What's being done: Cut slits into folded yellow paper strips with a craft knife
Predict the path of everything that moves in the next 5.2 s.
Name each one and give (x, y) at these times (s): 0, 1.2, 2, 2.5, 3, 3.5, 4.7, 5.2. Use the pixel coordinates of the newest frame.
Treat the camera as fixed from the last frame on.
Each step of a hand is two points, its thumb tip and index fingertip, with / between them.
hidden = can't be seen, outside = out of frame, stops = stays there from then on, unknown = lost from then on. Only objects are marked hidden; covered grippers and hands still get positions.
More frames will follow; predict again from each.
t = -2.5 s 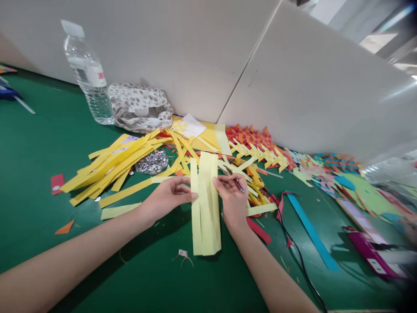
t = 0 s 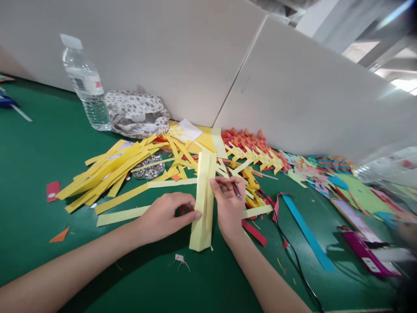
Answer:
folded pale yellow paper: (204, 201) (213, 183) (205, 173) (191, 183) (200, 191) (198, 195) (202, 195) (202, 195)
purple craft knife: (236, 190) hidden (268, 183) (243, 185) (210, 194) (205, 191) (202, 198) (203, 193)
left hand: (200, 209)/(191, 214) (186, 191)/(182, 178) (178, 184)/(171, 171) (177, 193)/(174, 181) (172, 204)/(180, 190) (170, 209)/(184, 188) (166, 209)/(175, 201) (168, 210)/(175, 201)
right hand: (213, 180)/(228, 182) (220, 186)/(225, 181) (260, 167)/(261, 175) (264, 173)/(241, 182) (208, 183)/(202, 197) (203, 187)/(203, 190) (210, 178)/(200, 194) (196, 190)/(198, 196)

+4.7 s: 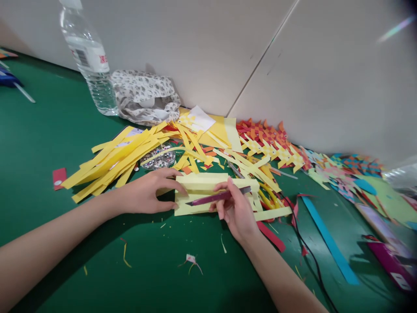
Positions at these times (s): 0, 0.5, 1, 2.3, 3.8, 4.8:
purple craft knife: (218, 197) (220, 193) (219, 204) (211, 204) (214, 204) (216, 204)
right hand: (229, 176)/(215, 192) (213, 189)/(213, 194) (197, 196)/(204, 203) (189, 198)/(201, 206) (192, 197)/(204, 205) (193, 197)/(206, 206)

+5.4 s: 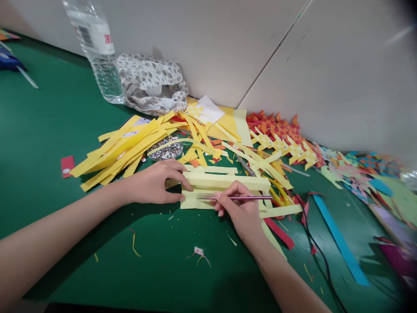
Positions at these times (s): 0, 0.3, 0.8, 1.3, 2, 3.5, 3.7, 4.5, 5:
purple craft knife: (235, 198) (233, 198) (231, 199) (239, 199) (249, 199) (274, 203) (276, 203) (224, 198) (234, 199)
right hand: (214, 189)/(226, 200) (210, 190)/(222, 199) (208, 190)/(220, 200) (217, 190)/(229, 202) (227, 190)/(239, 202) (250, 194)/(260, 205) (252, 194)/(261, 205) (203, 190)/(214, 199) (212, 191)/(224, 200)

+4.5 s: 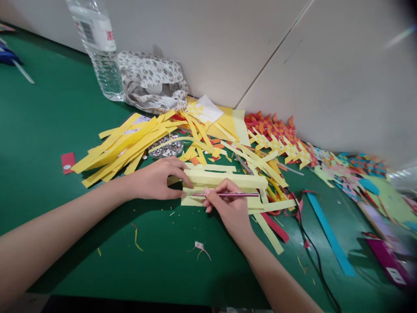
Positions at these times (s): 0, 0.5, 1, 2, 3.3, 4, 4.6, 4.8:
folded pale yellow paper: (223, 187) (223, 187) (223, 188) (223, 189) (223, 188) (221, 190) (204, 191) (201, 188)
purple craft knife: (223, 195) (233, 195) (244, 196) (266, 199) (262, 199) (265, 198) (255, 203) (255, 203)
left hand: (184, 193)/(191, 189) (184, 194)/(190, 188) (184, 195)/(190, 188) (184, 194)/(189, 188) (184, 194)/(190, 188) (186, 190)/(183, 191) (183, 199)/(190, 198) (196, 199)/(203, 195)
right hand: (203, 187)/(214, 196) (212, 188)/(224, 197) (224, 188)/(235, 198) (244, 191)/(255, 201) (240, 191)/(250, 201) (243, 189)/(254, 200) (233, 194)/(242, 204) (234, 194)/(243, 204)

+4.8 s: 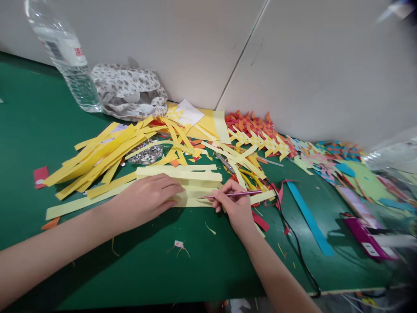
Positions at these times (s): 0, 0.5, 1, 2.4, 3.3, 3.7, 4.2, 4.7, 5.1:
purple craft knife: (231, 195) (223, 194) (224, 195) (235, 194) (255, 192) (259, 191) (221, 193) (232, 192) (248, 191)
right hand: (211, 189)/(221, 198) (202, 189)/(212, 197) (203, 189)/(213, 198) (216, 188)/(225, 198) (231, 187)/(241, 196) (238, 186)/(248, 195) (204, 189)/(212, 195) (215, 187)/(224, 196) (228, 186)/(238, 195)

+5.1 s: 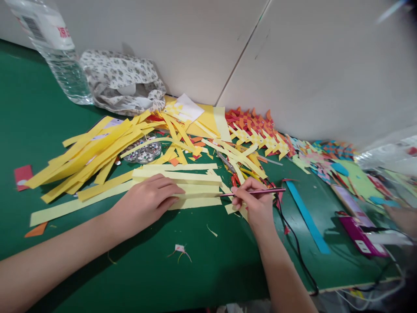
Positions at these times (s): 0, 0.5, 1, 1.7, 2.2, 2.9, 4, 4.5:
folded pale yellow paper: (178, 189) (178, 188) (178, 189) (187, 183) (184, 181) (180, 179) stops
purple craft knife: (251, 192) (249, 196) (235, 196) (243, 193) (255, 195) (197, 184) (197, 187) (183, 190)
left hand: (176, 196)/(182, 196) (175, 196)/(182, 195) (176, 195)/(182, 195) (172, 196)/(181, 191) (154, 192)/(163, 183) (155, 193)/(163, 187) (140, 194)/(153, 190) (140, 196)/(150, 193)
right hand: (230, 186)/(240, 196) (228, 188)/(235, 197) (216, 188)/(224, 199) (222, 185)/(228, 196) (235, 180)/(239, 191) (176, 181)/(187, 189) (176, 182)/(187, 191) (162, 187)/(174, 194)

